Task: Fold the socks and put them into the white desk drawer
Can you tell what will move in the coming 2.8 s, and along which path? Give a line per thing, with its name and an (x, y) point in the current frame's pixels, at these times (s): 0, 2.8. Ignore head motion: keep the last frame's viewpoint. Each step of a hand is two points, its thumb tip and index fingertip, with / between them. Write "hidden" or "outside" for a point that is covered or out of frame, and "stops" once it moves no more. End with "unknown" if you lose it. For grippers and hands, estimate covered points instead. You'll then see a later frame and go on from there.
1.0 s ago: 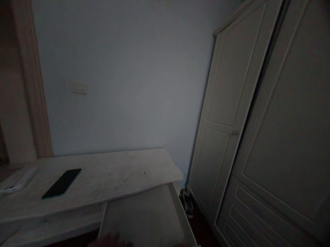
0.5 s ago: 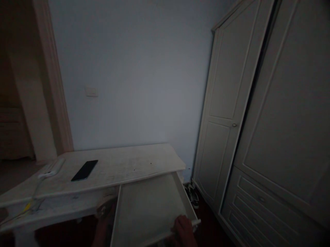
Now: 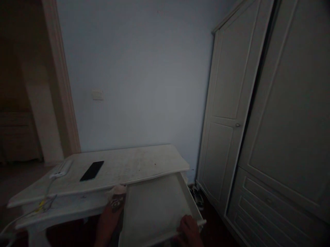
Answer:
brown and cream patterned cloth: (118, 198) (124, 201)
left hand: (120, 202)/(120, 200) (142, 212)/(142, 207)

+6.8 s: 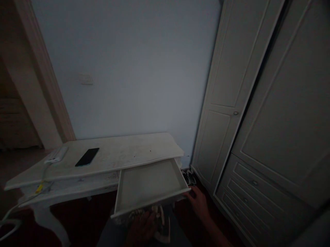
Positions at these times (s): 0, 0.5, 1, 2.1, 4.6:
white desk drawer: (150, 187) (149, 182) (149, 182) (152, 178) (150, 181)
brown and cream patterned cloth: (154, 221) (127, 218) hidden (143, 202) (176, 190)
left hand: (154, 225)/(154, 223) (125, 222)/(132, 220) unknown
right hand: (184, 191)/(185, 189) (182, 189)/(183, 188) (182, 185)/(183, 179) (145, 208)/(145, 202) (174, 200)/(172, 189)

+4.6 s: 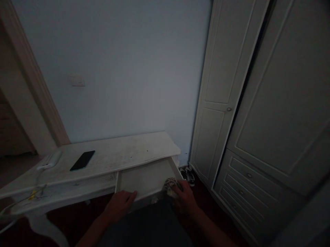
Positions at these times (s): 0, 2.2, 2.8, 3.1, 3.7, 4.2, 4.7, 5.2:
white desk drawer: (147, 181) (149, 192) (149, 191) (148, 191) (148, 191) (151, 194) (151, 191) (148, 189)
brown and cream patterned cloth: (173, 189) (197, 202) (182, 174) (184, 185) (176, 175) (151, 173) (121, 201) (161, 187)
left hand: (135, 193)/(131, 206) (128, 231)/(139, 218) (139, 225)/(140, 213) (141, 224)/(137, 220) (141, 224)/(136, 222) (143, 228)/(138, 226) (139, 228)/(141, 220) (140, 225)/(135, 220)
right hand: (171, 198)/(169, 188) (183, 179)/(180, 175) (166, 176)/(164, 174) (173, 198)/(170, 192) (166, 170)/(164, 167) (147, 169)/(152, 163) (124, 211)/(121, 199) (164, 195)/(158, 182)

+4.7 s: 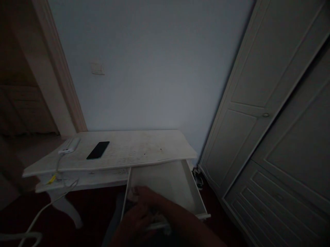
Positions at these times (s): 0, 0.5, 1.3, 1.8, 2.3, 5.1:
brown and cream patterned cloth: (133, 197) (173, 189) (148, 203) (157, 183) (150, 198) (175, 196)
left hand: (149, 230)/(152, 221) (150, 227)/(146, 219) (151, 226)/(147, 223) (152, 226)/(145, 224) (151, 226)/(147, 223) (149, 224)/(150, 217)
right hand: (134, 207)/(133, 194) (177, 199)/(171, 184) (151, 217)/(147, 208) (154, 178)/(157, 169) (154, 212)/(144, 199) (179, 200)/(174, 190)

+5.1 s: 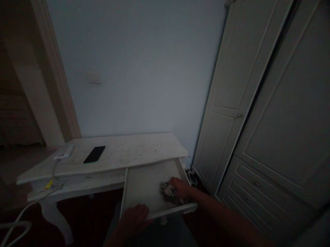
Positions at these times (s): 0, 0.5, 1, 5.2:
brown and cream patterned cloth: (170, 192) (158, 175) (138, 193) hidden
right hand: (174, 195)/(169, 187) (157, 176)/(158, 169) (137, 202)/(134, 190) unknown

